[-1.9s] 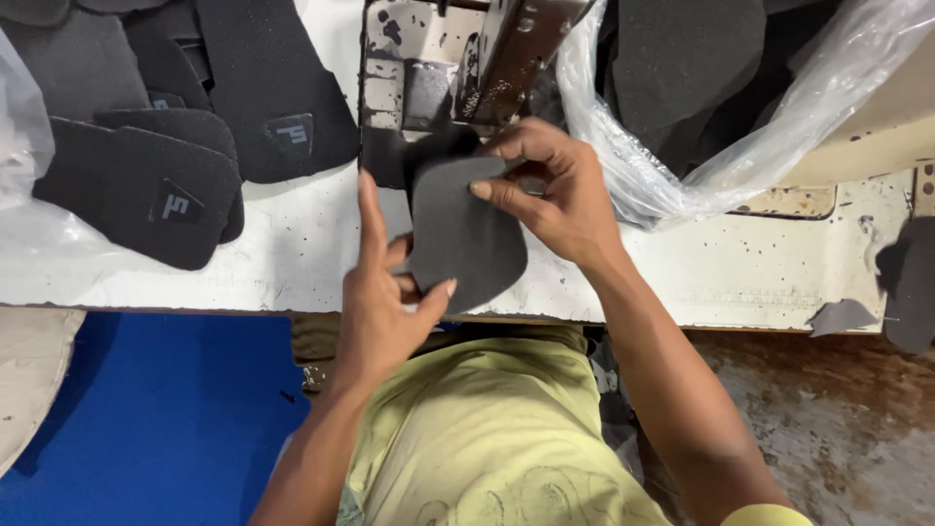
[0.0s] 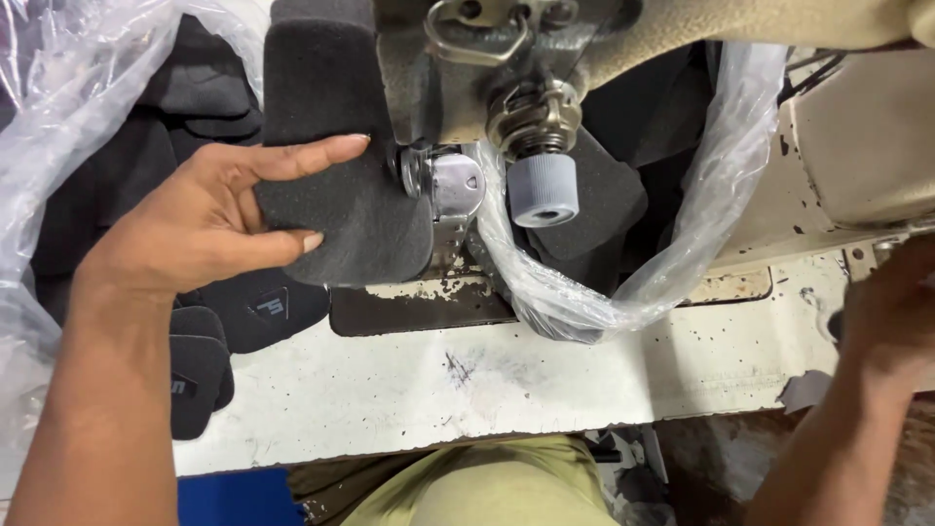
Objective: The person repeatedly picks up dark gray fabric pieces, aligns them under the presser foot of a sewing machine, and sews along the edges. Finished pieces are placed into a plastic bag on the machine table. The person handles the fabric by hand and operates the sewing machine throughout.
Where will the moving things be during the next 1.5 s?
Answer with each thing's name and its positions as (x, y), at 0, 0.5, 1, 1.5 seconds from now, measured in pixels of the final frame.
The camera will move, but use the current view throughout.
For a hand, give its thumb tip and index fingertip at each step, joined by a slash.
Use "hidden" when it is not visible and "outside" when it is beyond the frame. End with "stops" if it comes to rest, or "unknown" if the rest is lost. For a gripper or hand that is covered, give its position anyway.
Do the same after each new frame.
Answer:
dark gray rounded fabric piece: (343, 153) (284, 213) (274, 194) (319, 265)
left hand: (301, 243)/(338, 178) (341, 309)/(334, 210) (378, 241)/(303, 155) (287, 315)/(198, 233)
right hand: (932, 245)/(901, 269) (926, 246)/(908, 262) outside/(931, 246) (926, 256)/(888, 262)

